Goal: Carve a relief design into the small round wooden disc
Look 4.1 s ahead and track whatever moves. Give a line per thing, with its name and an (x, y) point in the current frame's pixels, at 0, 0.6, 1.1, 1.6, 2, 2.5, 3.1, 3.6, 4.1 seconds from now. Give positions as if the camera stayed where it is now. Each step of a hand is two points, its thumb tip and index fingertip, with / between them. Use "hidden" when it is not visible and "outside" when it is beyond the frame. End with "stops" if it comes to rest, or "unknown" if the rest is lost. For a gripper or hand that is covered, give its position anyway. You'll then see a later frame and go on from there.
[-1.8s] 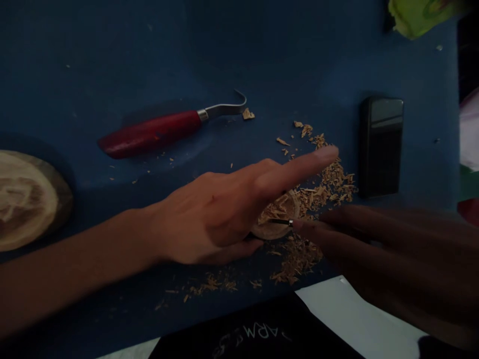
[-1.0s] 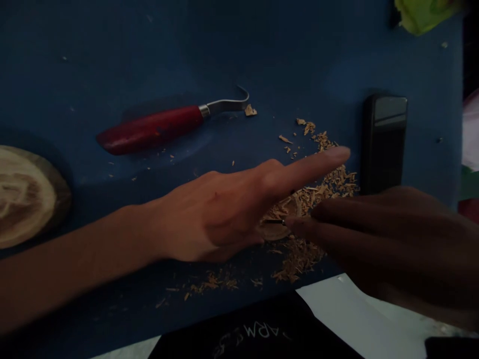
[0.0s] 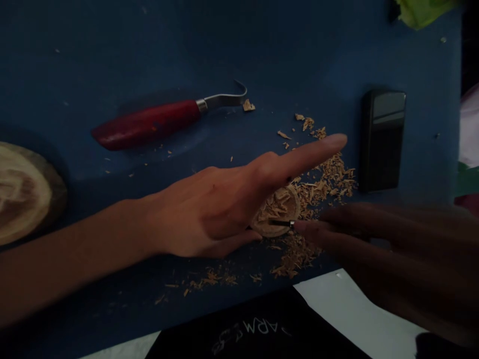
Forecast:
small carving chisel with wooden handle: (297, 218) (307, 215) (312, 207) (314, 215) (313, 212) (311, 215) (308, 214) (315, 212) (314, 215)
left hand: (273, 236)/(319, 153) (269, 231)/(352, 150) (262, 220)/(335, 170) (277, 228)/(316, 152) (270, 228)/(317, 156) (267, 226)/(328, 156) (266, 215)/(319, 157) (258, 215)/(321, 152) (277, 234)/(285, 173)

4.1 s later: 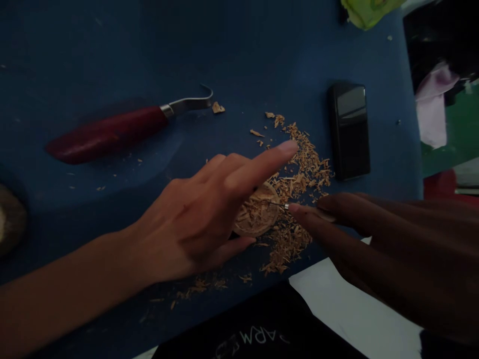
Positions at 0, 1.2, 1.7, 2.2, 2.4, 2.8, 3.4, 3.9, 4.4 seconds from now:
small carving chisel with wooden handle: (294, 208) (294, 209) (292, 206) (304, 198) (300, 204) (296, 209) (294, 207) (292, 193) (296, 204)
left hand: (254, 231)/(264, 170) (266, 210)/(310, 132) (251, 212)/(289, 146) (246, 208)/(279, 149) (252, 209)/(281, 150) (249, 204)/(288, 152) (243, 210)/(292, 163) (248, 206)/(292, 163) (255, 217)/(292, 151)
right hand: (335, 229)/(311, 243) (329, 257)/(297, 237) (318, 229)/(312, 248) (342, 199)/(301, 198) (333, 231)/(303, 216) (332, 239)/(319, 252) (321, 240)/(310, 253) (316, 200)/(295, 203) (308, 232)/(291, 213)

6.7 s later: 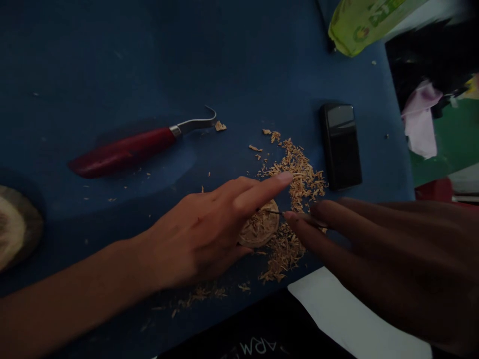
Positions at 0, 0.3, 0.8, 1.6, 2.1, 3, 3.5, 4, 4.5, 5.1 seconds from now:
left hand: (252, 227)/(298, 171) (251, 227)/(304, 175) (248, 234)/(298, 167) (248, 239)/(280, 171) (242, 235)/(275, 173) (245, 236)/(280, 174) (245, 238)/(286, 171) (245, 235)/(281, 171) (247, 237)/(287, 172) (245, 237)/(282, 172)
right hand: (327, 233)/(322, 261) (315, 240)/(307, 254) (307, 213)/(296, 214) (312, 246)/(287, 229) (301, 255)/(287, 230) (304, 258)/(286, 238) (310, 248)/(299, 246) (316, 235)/(311, 251) (304, 208)/(299, 222) (322, 213)/(299, 213)

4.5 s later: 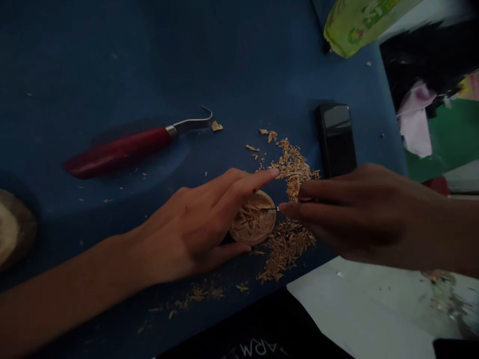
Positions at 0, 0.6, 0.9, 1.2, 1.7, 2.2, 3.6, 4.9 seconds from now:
small carving chisel with wooden handle: (287, 206) (291, 207) (289, 212) (286, 216) (287, 210) (286, 216) (285, 219) (282, 212)
left hand: (244, 237)/(282, 172) (242, 237)/(278, 172) (242, 238)/(282, 172) (246, 237)/(282, 173) (243, 236)/(282, 168) (247, 241)/(279, 162) (250, 240)/(287, 166) (246, 244)/(285, 166)
right hand: (301, 208)/(296, 222) (318, 213)/(296, 213) (308, 221)/(294, 220) (305, 231)/(292, 231) (307, 212)/(293, 217) (303, 226)/(293, 227) (300, 213)/(290, 224) (326, 227)/(283, 224)

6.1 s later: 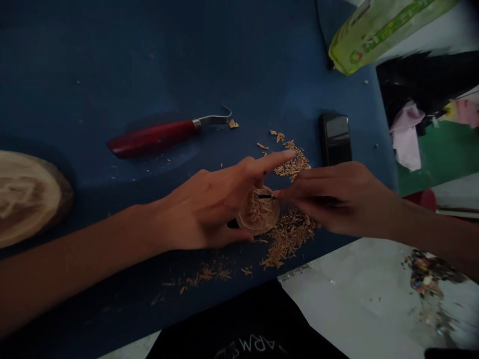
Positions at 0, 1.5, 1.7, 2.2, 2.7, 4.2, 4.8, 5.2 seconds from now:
small carving chisel with wooden handle: (282, 195) (287, 192) (286, 201) (282, 204) (279, 199) (281, 195) (286, 201) (283, 206)
left hand: (249, 222)/(296, 156) (254, 219)/(287, 148) (251, 217)/(289, 145) (257, 217)/(290, 148) (249, 215)/(291, 154) (244, 216)/(290, 153) (242, 221)/(281, 146) (243, 217)/(283, 151)
right hand: (290, 195)/(282, 205) (294, 194)/(280, 197) (306, 205)/(287, 204) (305, 224)/(280, 212) (300, 207)/(285, 218) (294, 207)/(277, 202) (303, 208)/(285, 204) (307, 225)/(278, 209)

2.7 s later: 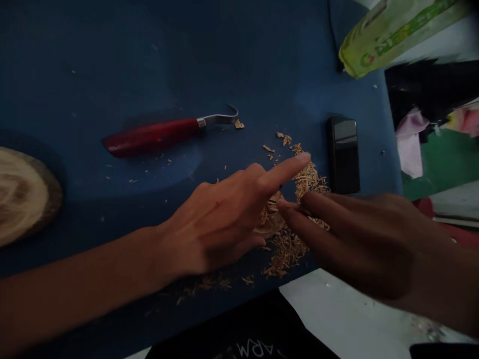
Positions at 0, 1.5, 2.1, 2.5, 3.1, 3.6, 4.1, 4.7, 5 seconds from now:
left hand: (252, 220)/(303, 159) (246, 221)/(302, 157) (244, 225)/(292, 150) (245, 222)/(294, 156) (246, 222)/(293, 155) (247, 222)/(294, 153) (244, 218)/(300, 158) (251, 222)/(301, 146) (251, 223)/(289, 155)
right hand: (308, 215)/(290, 225) (300, 214)/(283, 208) (310, 215)/(291, 211) (314, 234)/(284, 216) (300, 209)/(284, 204) (304, 224)/(281, 211) (306, 212)/(284, 206) (304, 211)/(285, 208) (294, 222)/(281, 211)

